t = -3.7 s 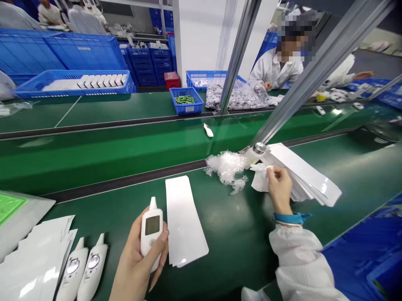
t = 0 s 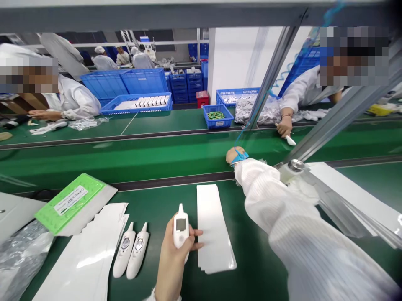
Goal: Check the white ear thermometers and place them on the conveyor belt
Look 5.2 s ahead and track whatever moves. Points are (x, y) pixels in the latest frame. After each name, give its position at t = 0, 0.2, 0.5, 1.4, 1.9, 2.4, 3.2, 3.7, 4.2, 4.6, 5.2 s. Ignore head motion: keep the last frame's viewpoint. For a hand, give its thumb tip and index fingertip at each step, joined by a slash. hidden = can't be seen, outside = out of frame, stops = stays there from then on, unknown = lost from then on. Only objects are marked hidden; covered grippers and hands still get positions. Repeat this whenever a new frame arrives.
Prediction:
white ear thermometer: (181, 229) (162, 238) (168, 230) (154, 234) (146, 244) (186, 238) (208, 237) (208, 238) (208, 237) (207, 235) (216, 248)
white ear thermometer: hidden hidden (213, 156) (186, 211) (177, 220) (181, 218) stops
left hand: (194, 227)/(181, 215) (180, 235)/(166, 222) (181, 224)/(172, 215) (168, 229)/(160, 227) (161, 236)/(153, 231) (198, 240)/(188, 225) (220, 244)/(209, 224) (219, 243)/(208, 224) (220, 242)/(209, 224) (222, 242)/(211, 223) (234, 260)/(220, 228)

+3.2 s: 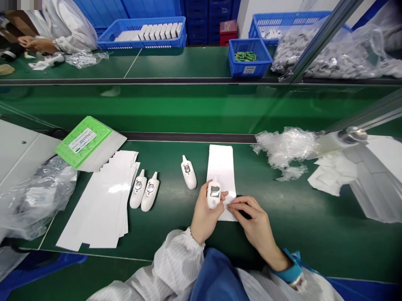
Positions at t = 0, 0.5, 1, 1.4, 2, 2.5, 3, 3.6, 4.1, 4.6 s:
white ear thermometer: (214, 193) (213, 194) (214, 193) (213, 192) (224, 206) (225, 207) (225, 208) (230, 212) (228, 173) (181, 103)
left hand: (226, 201)/(216, 182) (225, 200)/(215, 182) (225, 200)/(215, 183) (230, 201)/(219, 182) (240, 218)/(229, 188) (241, 220)/(231, 189) (244, 220)/(231, 189) (237, 210)/(233, 189) (226, 157)/(232, 156) (192, 92)/(187, 90)
right hand: (231, 207)/(227, 208) (231, 206)/(230, 206) (228, 211)/(227, 211) (227, 221)/(226, 225) (228, 199)/(229, 205) (228, 198)/(229, 205) (229, 198)/(231, 205) (219, 200)/(224, 176) (248, 168)/(242, 168) (238, 161)/(235, 163)

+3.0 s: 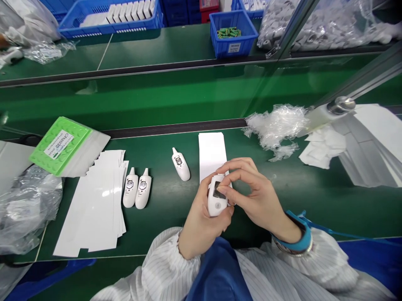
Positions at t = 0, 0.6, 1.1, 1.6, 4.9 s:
white ear thermometer: (217, 195) (223, 199) (221, 160) (163, 91) (295, 71)
white ear thermometer: (143, 189) (143, 189) (143, 189) hidden (195, 168)
white wiping cloth: (322, 146) (322, 146) hidden hidden (273, 166)
left hand: (238, 204)/(223, 176) (229, 195)/(225, 175) (213, 143)/(221, 141) (173, 78)/(167, 76) (213, 174)/(197, 147)
right hand: (221, 185)/(223, 191) (211, 188)/(214, 163) (239, 152)/(234, 153) (230, 147)/(228, 150) (303, 157)/(311, 152)

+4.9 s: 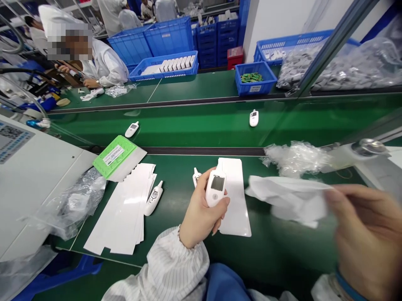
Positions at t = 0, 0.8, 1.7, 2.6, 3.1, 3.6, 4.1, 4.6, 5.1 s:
white ear thermometer: (216, 189) (220, 194) (220, 193) (218, 192) (217, 193) (229, 208) (234, 208) (241, 205) (244, 205)
white wiping cloth: (292, 199) (272, 214) (365, 194) stops
left hand: (232, 197)/(219, 170) (240, 207)/(229, 177) (230, 199)/(221, 185) (231, 199)/(222, 183) (230, 201)/(222, 184) (246, 218)/(233, 184) (249, 221)/(238, 186) stops
right hand: (324, 195)/(333, 191) (270, 194)/(272, 185) (231, 219)/(228, 216) (231, 216)/(231, 218) (226, 223)/(226, 225) (236, 204)/(236, 210) (236, 198)/(237, 204) (238, 197)/(239, 204) (238, 198)/(242, 201)

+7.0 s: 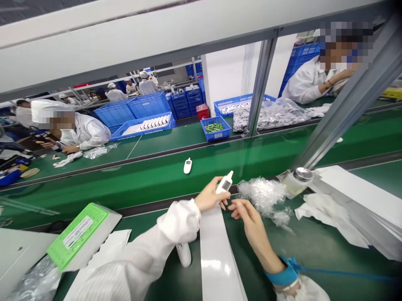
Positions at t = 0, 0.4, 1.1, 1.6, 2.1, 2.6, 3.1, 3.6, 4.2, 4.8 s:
white ear thermometer: (224, 184) (214, 214) (213, 215) (190, 221) (184, 233) (200, 220) (200, 220) (201, 220) (201, 220) (206, 230)
right hand: (236, 202)/(231, 205) (216, 214)/(222, 223) (209, 223)/(213, 228) (259, 208)/(261, 217) (262, 206)/(266, 206) (219, 217)/(218, 218) (218, 215)/(218, 218) (218, 215)/(219, 217) (218, 223)/(217, 223) (208, 242)/(210, 246)

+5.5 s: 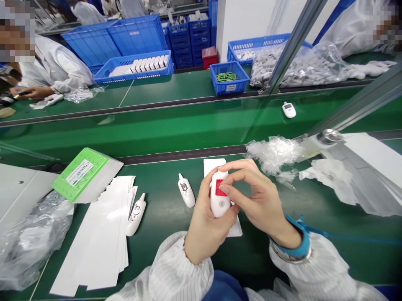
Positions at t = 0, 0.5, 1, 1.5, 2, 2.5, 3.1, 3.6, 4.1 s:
white ear thermometer: (136, 215) (136, 215) (136, 215) (136, 215) hidden hidden (136, 213) (177, 203) (200, 194)
white ear thermometer: (220, 193) (221, 194) (223, 195) (229, 199) (189, 121) (186, 117) stops
right hand: (224, 183)/(224, 189) (224, 183)/(224, 189) (224, 183)/(231, 173) (217, 183)/(216, 180) (240, 165)/(237, 169) (234, 168)/(232, 171) (237, 168)/(236, 170) (210, 191)/(207, 189) (204, 206)/(207, 215)

